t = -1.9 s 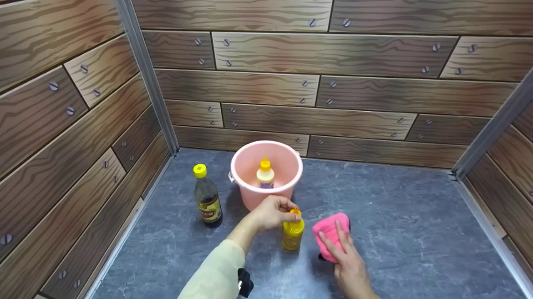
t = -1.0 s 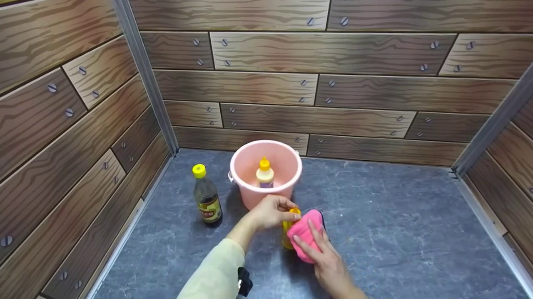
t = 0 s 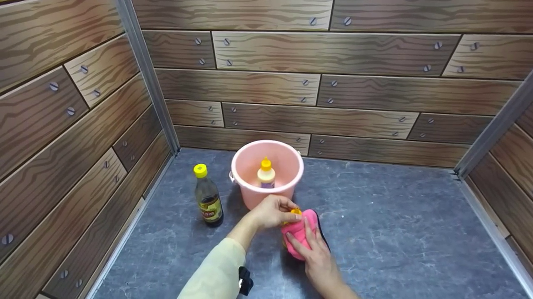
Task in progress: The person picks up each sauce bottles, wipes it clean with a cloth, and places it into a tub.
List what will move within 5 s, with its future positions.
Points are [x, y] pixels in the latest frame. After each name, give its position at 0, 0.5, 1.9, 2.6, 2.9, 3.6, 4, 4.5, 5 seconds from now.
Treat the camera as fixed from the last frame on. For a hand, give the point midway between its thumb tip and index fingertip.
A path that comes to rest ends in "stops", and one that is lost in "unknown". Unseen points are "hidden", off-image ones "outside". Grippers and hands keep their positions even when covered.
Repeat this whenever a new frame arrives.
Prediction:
pink cloth: [303, 234] [303, 235] [303, 238] [304, 241] [304, 242] [307, 250] [309, 252] [312, 253] [316, 254]
right hand: [304, 246] [304, 247] [305, 252] [305, 254] [304, 255] [306, 260] stops

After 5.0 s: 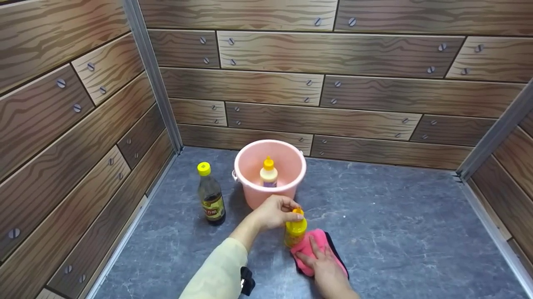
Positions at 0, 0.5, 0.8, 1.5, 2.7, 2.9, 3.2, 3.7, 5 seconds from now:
pink cloth: [317, 253] [324, 252] [332, 251] [342, 251] [343, 251] [343, 250] [345, 244] [328, 235] [303, 234]
right hand: [309, 262] [320, 261] [330, 259] [341, 259] [342, 258] [342, 256] [344, 250] [332, 248] [305, 247]

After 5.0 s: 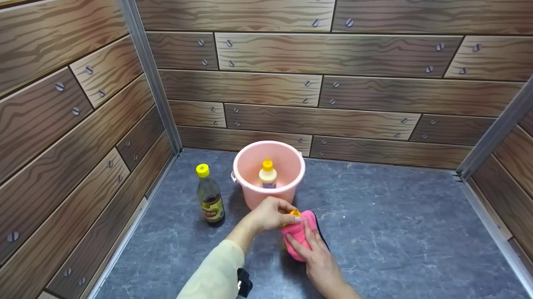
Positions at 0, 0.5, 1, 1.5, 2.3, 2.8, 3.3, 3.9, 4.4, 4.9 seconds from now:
pink cloth: [302, 235] [303, 237] [302, 239] [303, 241] [304, 244] [304, 244] [308, 251] [310, 252] [314, 254] [317, 254]
right hand: [305, 248] [304, 250] [304, 252] [305, 253] [305, 256] [305, 256] [306, 262] stops

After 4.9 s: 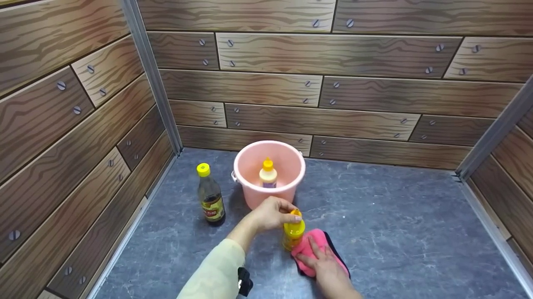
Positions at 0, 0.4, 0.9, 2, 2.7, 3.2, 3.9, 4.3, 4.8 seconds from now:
yellow sauce bottle with orange cap: [293, 233] [294, 233] [294, 234] [293, 239] [298, 236] [295, 204] [277, 160] [276, 163] [280, 170]
pink cloth: [317, 253] [328, 250] [344, 248] [359, 247] stops
left hand: [307, 218] [308, 219] [309, 219] [307, 225] [307, 217] [296, 185] [275, 143] [276, 147] [283, 158]
right hand: [309, 263] [327, 260] [344, 256] [356, 252] stops

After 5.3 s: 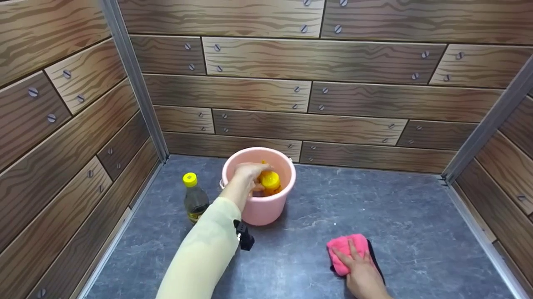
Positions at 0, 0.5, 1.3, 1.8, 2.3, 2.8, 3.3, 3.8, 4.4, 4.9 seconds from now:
left hand: [277, 172] [282, 176] [287, 180] [287, 163] [272, 142] [236, 133] [198, 154] [199, 176] [206, 185] [209, 191]

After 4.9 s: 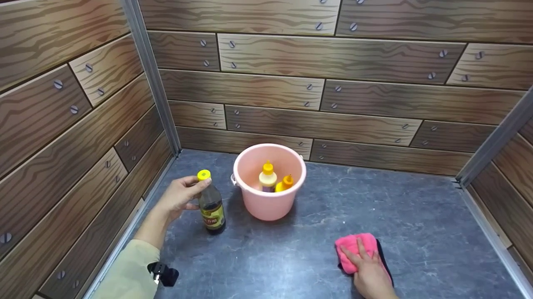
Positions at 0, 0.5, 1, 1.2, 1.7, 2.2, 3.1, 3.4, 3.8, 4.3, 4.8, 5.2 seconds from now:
pink cloth: [359, 254] [359, 254] [359, 253] [359, 253] [359, 253] [359, 254] [359, 254] [358, 250] [357, 241] [339, 229] [316, 225] [309, 223]
dark sauce bottle with yellow cap: [212, 205] [223, 215] [243, 222] [251, 225] [276, 228] [292, 228] stops
left hand: [220, 184] [233, 194] [254, 201] [263, 204] [290, 209] [308, 207] [313, 209] stops
right hand: [357, 260] [357, 260] [356, 259] [355, 259] [355, 259] [356, 260] [358, 260] [360, 257] [360, 247] [344, 241] [323, 239] [314, 236]

